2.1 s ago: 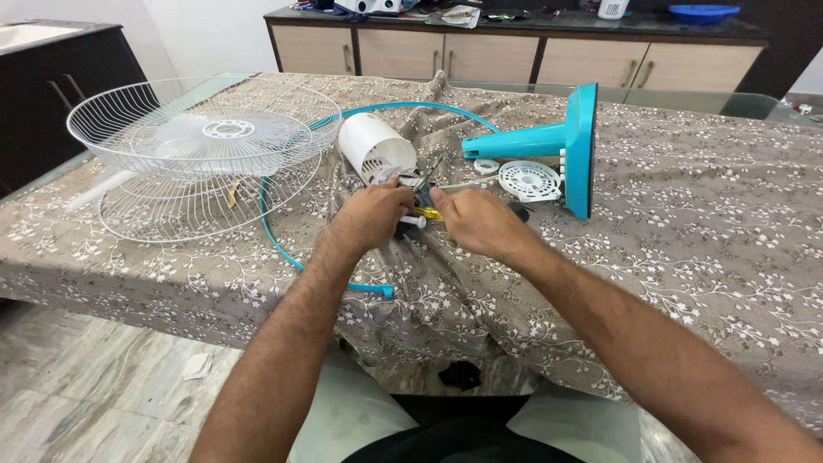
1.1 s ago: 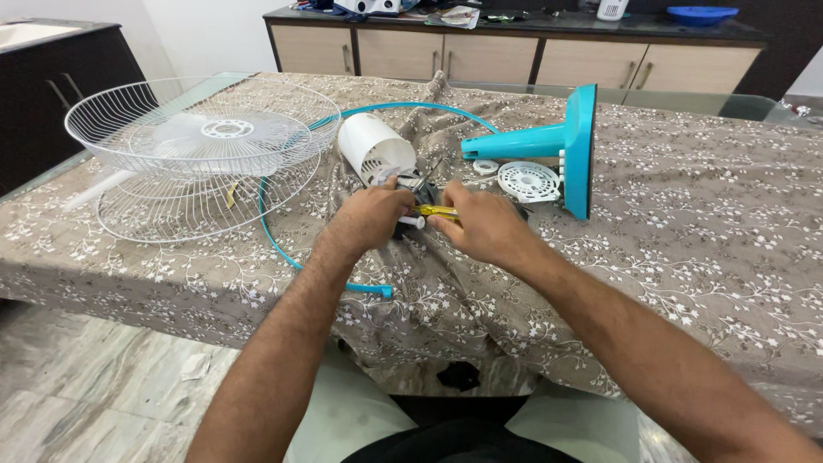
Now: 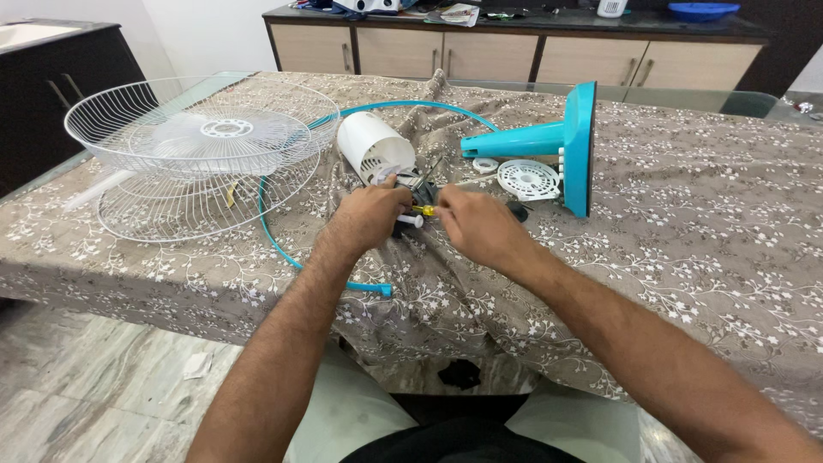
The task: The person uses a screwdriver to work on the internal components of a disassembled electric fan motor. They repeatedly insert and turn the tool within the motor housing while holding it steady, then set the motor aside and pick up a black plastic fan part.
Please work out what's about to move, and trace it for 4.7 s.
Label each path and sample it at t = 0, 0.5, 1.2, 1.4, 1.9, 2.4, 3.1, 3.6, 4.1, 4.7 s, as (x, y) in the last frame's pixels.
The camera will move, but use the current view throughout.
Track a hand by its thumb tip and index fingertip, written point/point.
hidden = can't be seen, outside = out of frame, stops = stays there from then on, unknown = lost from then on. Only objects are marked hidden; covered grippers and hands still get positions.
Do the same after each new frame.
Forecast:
left hand: (395, 212)/(404, 208) (392, 213)/(399, 194) (389, 229)/(401, 193) (392, 228)/(400, 190) (391, 228)/(400, 194) (402, 215)/(411, 203) (406, 208)/(406, 209) (396, 214)/(404, 211) stops
right hand: (435, 210)/(441, 205) (448, 208)/(444, 199) (444, 208)/(441, 209) (448, 206)/(445, 207) (448, 205)/(445, 206) (435, 215)/(440, 197) (436, 204)/(455, 219) (429, 215)/(448, 206) (427, 207)/(451, 214) (432, 204)/(450, 216)

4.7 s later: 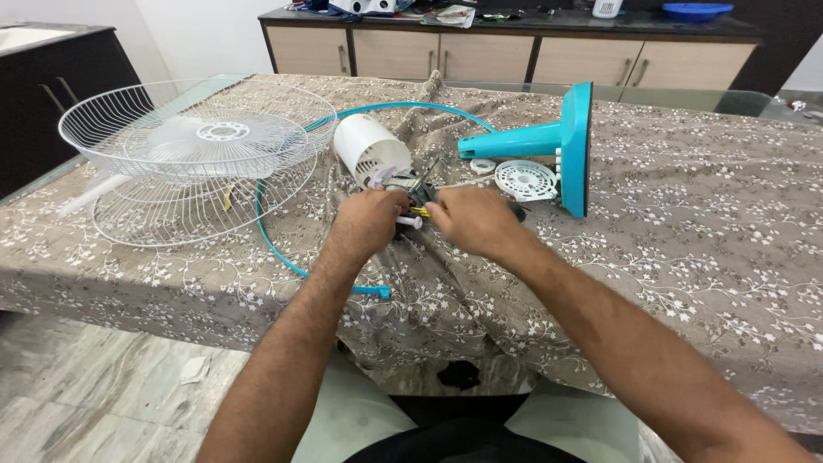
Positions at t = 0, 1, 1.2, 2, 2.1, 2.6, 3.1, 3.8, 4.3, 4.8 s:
right hand: (430, 204)/(447, 215) (422, 210)/(444, 210) (426, 203)/(447, 213) (418, 204)/(438, 204) (423, 195)/(439, 209) (420, 206)/(428, 195) (420, 205)/(431, 193) (417, 207)/(427, 191) (420, 202)/(429, 197) (419, 211)/(423, 199)

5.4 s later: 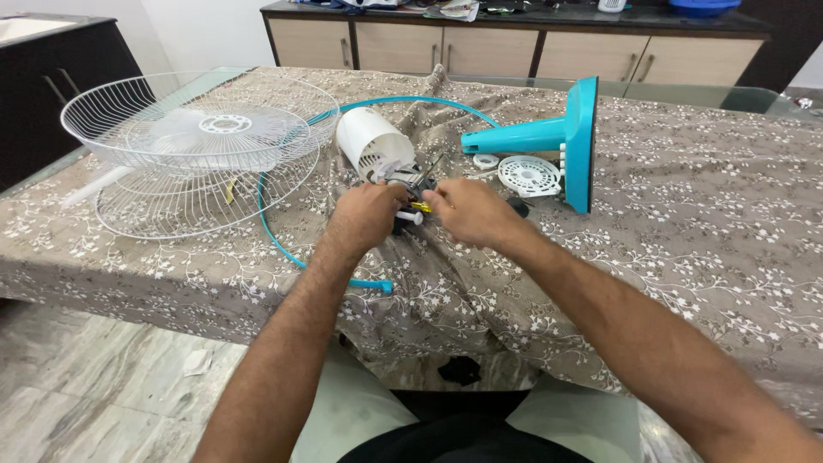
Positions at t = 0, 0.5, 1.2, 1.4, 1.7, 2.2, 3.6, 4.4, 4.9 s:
yellow-handled screwdriver: (424, 207) (424, 207) (430, 213) (440, 169) (435, 168) (440, 171) (475, 217) (464, 215) (447, 201)
white vented motor cover: (374, 143) (374, 143) (374, 143) (374, 143) (369, 146) (362, 150) (355, 150) (374, 139) (372, 141)
left hand: (397, 205)/(399, 207) (397, 209)/(403, 204) (392, 213)/(400, 196) (397, 227)/(396, 191) (405, 225)/(399, 193) (424, 232)/(402, 205) (414, 222)/(404, 200) (434, 226)/(406, 200) (428, 230)/(410, 203)
right hand: (430, 204)/(438, 209) (423, 207)/(433, 202) (420, 213)/(422, 205) (432, 162)/(431, 167) (438, 158)/(443, 145) (442, 164)/(443, 149) (480, 222)/(474, 205) (444, 218)/(447, 220) (427, 207)/(432, 202)

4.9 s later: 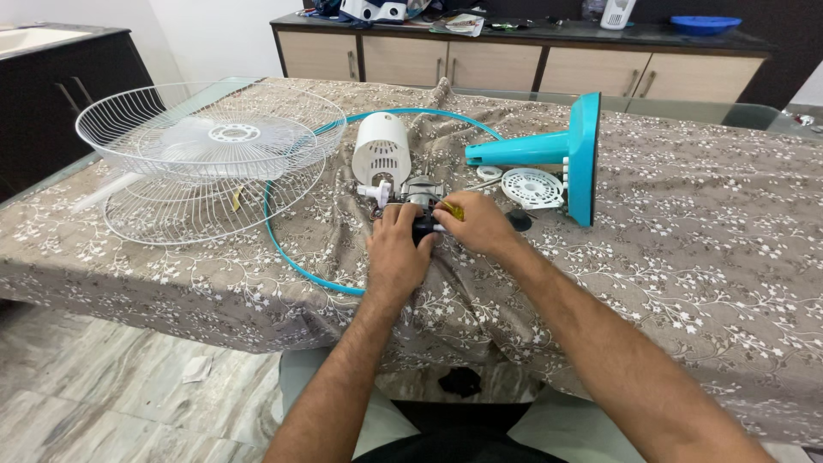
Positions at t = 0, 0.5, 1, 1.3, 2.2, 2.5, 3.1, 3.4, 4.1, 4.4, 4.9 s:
yellow-handled screwdriver: (454, 210) (457, 208) (465, 210) (463, 211) (468, 216) (477, 232) stops
fan motor with black gearbox: (422, 206) (426, 203) (432, 206) stops
right hand: (435, 216)/(439, 210) (438, 221)/(441, 218) (443, 223)/(444, 223) (442, 223)/(447, 222) (449, 217)/(451, 219) (478, 218)/(479, 235) (480, 223)/(479, 235) (478, 223)/(481, 243) (471, 222)/(478, 248) (465, 236)/(480, 236) (481, 230)/(476, 236)

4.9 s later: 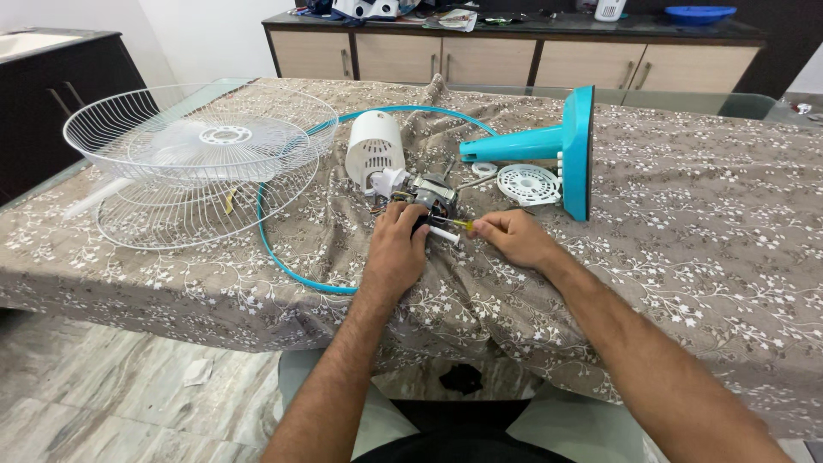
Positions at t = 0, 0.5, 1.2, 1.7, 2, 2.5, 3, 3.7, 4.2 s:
right hand: (475, 227)/(471, 232) (475, 220)/(475, 246) (463, 235)/(480, 242) (464, 230)/(477, 227) (466, 220)/(476, 237) (461, 228)/(472, 240) (463, 229)/(478, 235) (463, 218)/(485, 238) (462, 220)/(481, 246)

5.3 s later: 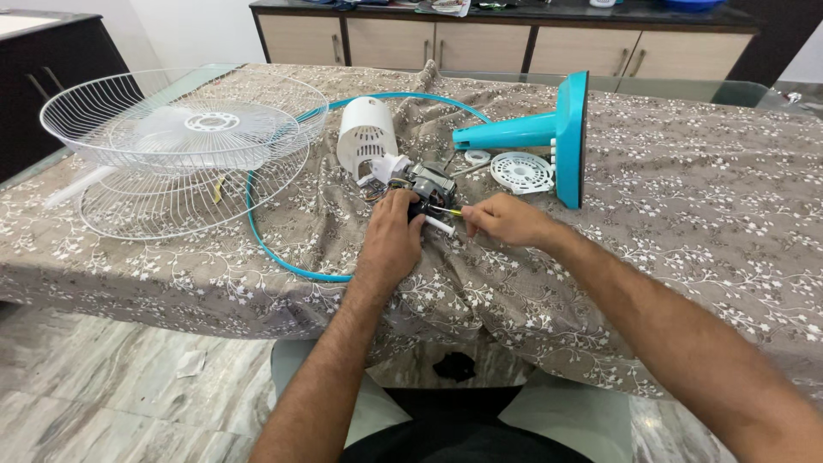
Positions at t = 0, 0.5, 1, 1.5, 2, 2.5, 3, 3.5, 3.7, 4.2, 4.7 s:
left hand: (420, 218)/(413, 199) (419, 218)/(411, 198) (416, 215)/(416, 180) (418, 217)/(419, 183) (418, 219)/(416, 186) (418, 217)/(417, 184) (417, 218)/(418, 185) (416, 217)/(416, 184) stops
right hand: (459, 214)/(471, 235) (461, 207)/(475, 235) (460, 207)/(473, 229) (459, 206)/(475, 227) (457, 220)/(470, 219) (457, 221)/(474, 212) (454, 222)/(474, 218) (454, 221)/(471, 212) (452, 214)/(466, 217) (451, 210)/(471, 213) (460, 213)/(472, 201)

